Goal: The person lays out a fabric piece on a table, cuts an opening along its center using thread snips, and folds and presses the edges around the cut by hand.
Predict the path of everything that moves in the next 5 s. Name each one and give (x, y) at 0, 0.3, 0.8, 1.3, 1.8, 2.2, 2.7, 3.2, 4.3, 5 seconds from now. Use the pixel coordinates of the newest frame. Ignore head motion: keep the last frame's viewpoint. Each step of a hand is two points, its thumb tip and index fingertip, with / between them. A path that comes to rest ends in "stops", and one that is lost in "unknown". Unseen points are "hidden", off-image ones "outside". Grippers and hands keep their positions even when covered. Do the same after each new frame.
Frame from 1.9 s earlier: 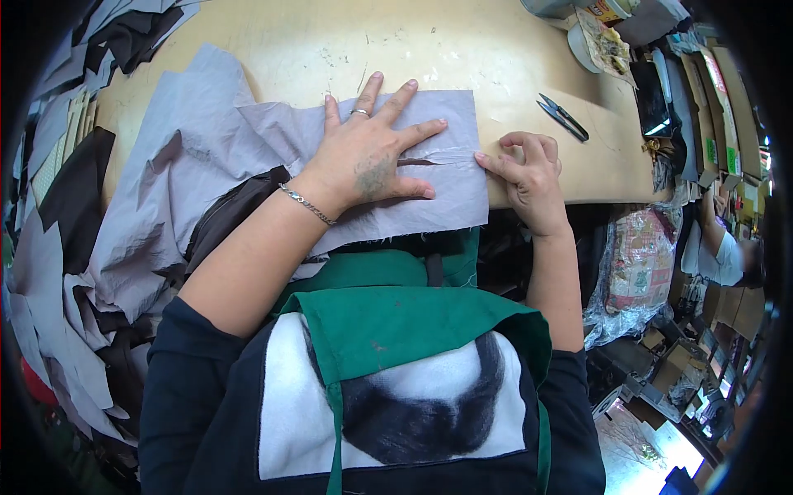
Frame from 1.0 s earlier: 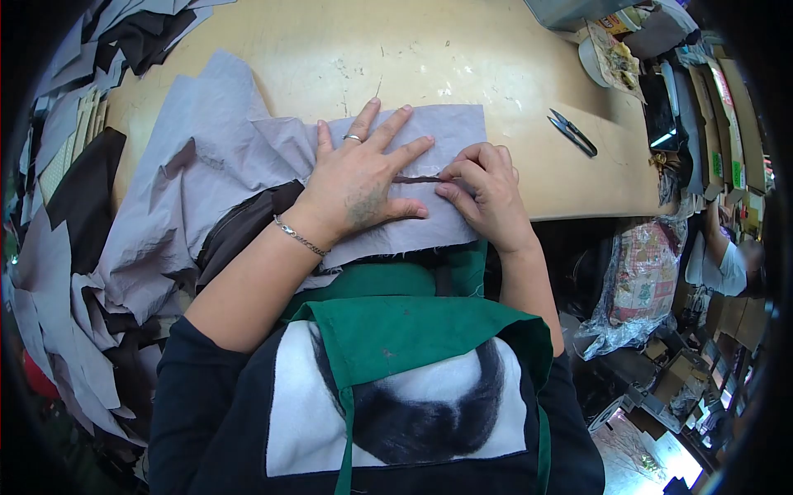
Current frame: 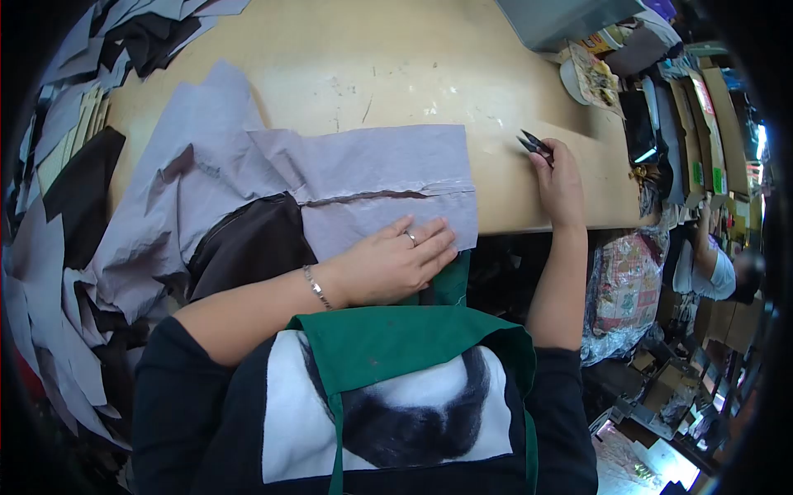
black thread snips: (538, 146) (469, 181) (435, 183) (458, 177) (417, 187) (424, 178) (492, 173) (459, 176) (414, 181) (407, 179)
left hand: (417, 285)/(449, 256) (417, 280)/(449, 254) (415, 284)/(442, 260) (415, 287)/(434, 264) (413, 288)/(421, 269) (412, 290)/(418, 273) (447, 279)/(444, 255) (379, 220)/(382, 146) (379, 219)/(383, 145) unknown
right hand: (527, 160)/(536, 143) (479, 194)/(462, 163) (455, 193)/(427, 168) (475, 190)/(451, 164) (429, 218)/(413, 173) (435, 193)/(420, 161) (489, 187)/(488, 151) (483, 188)/(465, 165) (439, 190)/(421, 168) (427, 189)/(414, 166)

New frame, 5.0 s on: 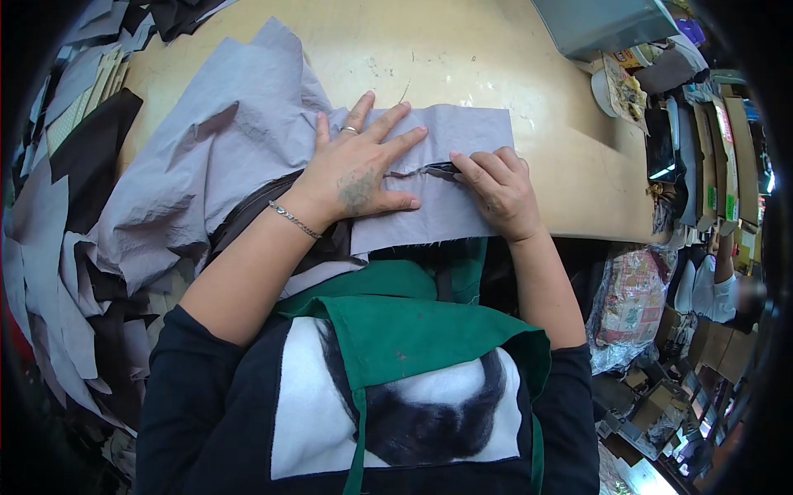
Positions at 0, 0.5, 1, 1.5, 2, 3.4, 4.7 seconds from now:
lavender fabric piece with dark lining: hidden hidden (289, 144) (252, 161) (280, 152) (279, 153) (258, 157)
black thread snips: (446, 167) (438, 163) (498, 188) (504, 179) (456, 163) (440, 157) (399, 170)
right hand: (459, 180)/(451, 155) (461, 174)/(445, 150) (475, 196)/(501, 149) (480, 197)/(506, 157) (480, 173)/(457, 151) (458, 171)/(446, 142) (419, 181)/(405, 157)

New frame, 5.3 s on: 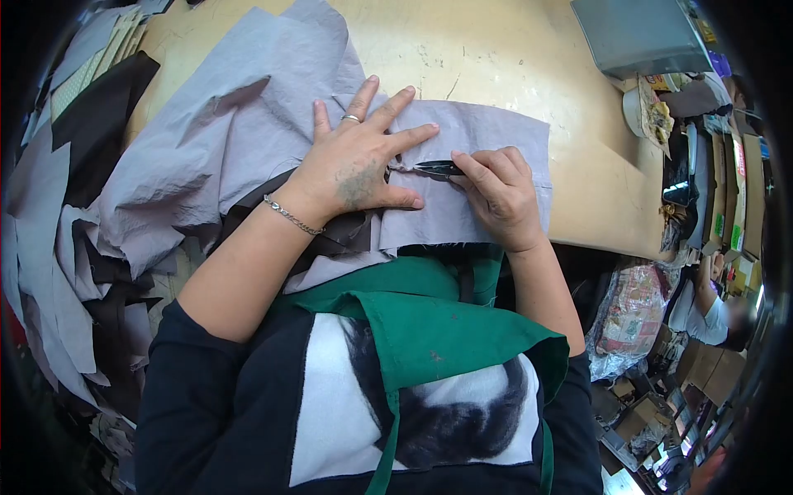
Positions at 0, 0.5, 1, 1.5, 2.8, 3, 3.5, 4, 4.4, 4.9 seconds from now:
black thread snips: (444, 168) (493, 144) (461, 162) (461, 165) (435, 166) (434, 166) (435, 166) (439, 167) (512, 146) (449, 166)
right hand: (456, 181)/(452, 157) (474, 167)/(488, 137) (486, 179)/(471, 151) (487, 181)/(470, 152) (451, 177)/(448, 156) (449, 178)/(447, 155) (445, 179)/(447, 155) (447, 177)/(451, 155) (502, 158)/(513, 136) (477, 182)/(462, 154)

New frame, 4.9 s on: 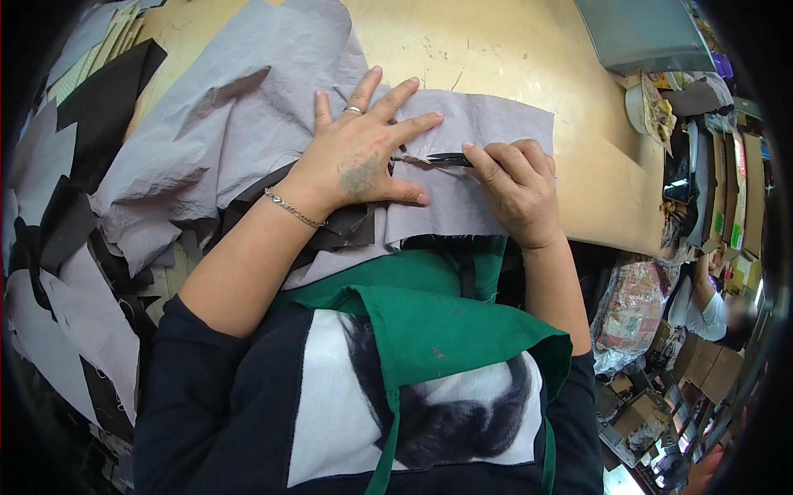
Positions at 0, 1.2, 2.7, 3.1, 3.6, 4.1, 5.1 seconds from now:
lavender fabric piece with dark lining: (289, 129) hidden (364, 106) (364, 100) (368, 102) (367, 102) (360, 103)
black thread snips: (454, 160) (428, 154) (601, 164) stops
right hand: (481, 176)/(467, 147) (440, 170)/(439, 144) (515, 184)/(523, 178) (538, 182)/(545, 176) (510, 179)/(516, 171) (512, 182)/(514, 170) (519, 191)/(514, 170)

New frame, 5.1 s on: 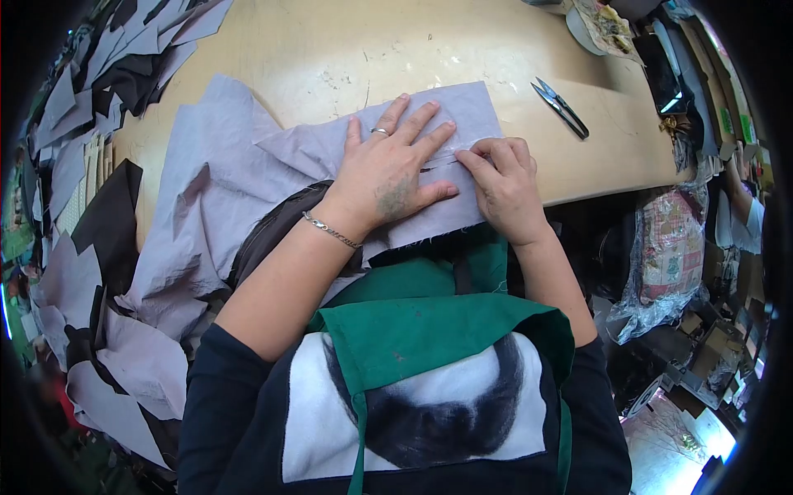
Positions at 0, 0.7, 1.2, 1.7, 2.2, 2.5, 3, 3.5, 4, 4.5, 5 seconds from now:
lavender fabric piece with dark lining: (287, 161) (288, 161) (288, 158) (290, 159) (271, 156) (260, 147) (247, 151) (294, 169) (280, 174) (286, 171) (288, 171)
right hand: (473, 176)/(457, 158) (473, 174)/(456, 158) (494, 165)/(483, 152) (493, 227)/(496, 202) (492, 75)/(485, 47) (453, 50)/(443, 58) (465, 54)/(452, 60) (600, 121)/(596, 118) (455, 232)/(461, 214) (453, 187)/(439, 172) (453, 188)/(431, 175)

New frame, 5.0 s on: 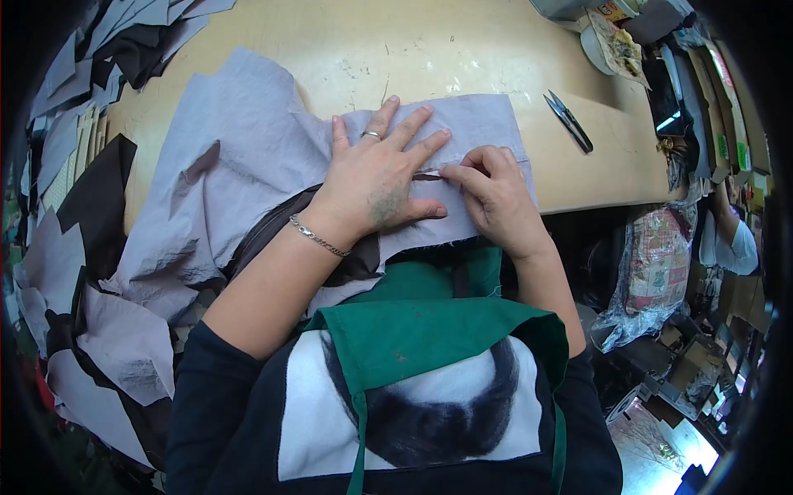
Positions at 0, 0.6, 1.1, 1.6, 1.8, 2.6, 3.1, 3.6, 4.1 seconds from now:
right hand: (464, 190)/(445, 174) (473, 190)/(449, 169) (479, 186)/(459, 167) (510, 181)/(485, 160) (511, 181)/(495, 165) (475, 187)/(454, 176) (469, 190)/(450, 175) (459, 175)/(463, 168) (459, 166)/(464, 159)

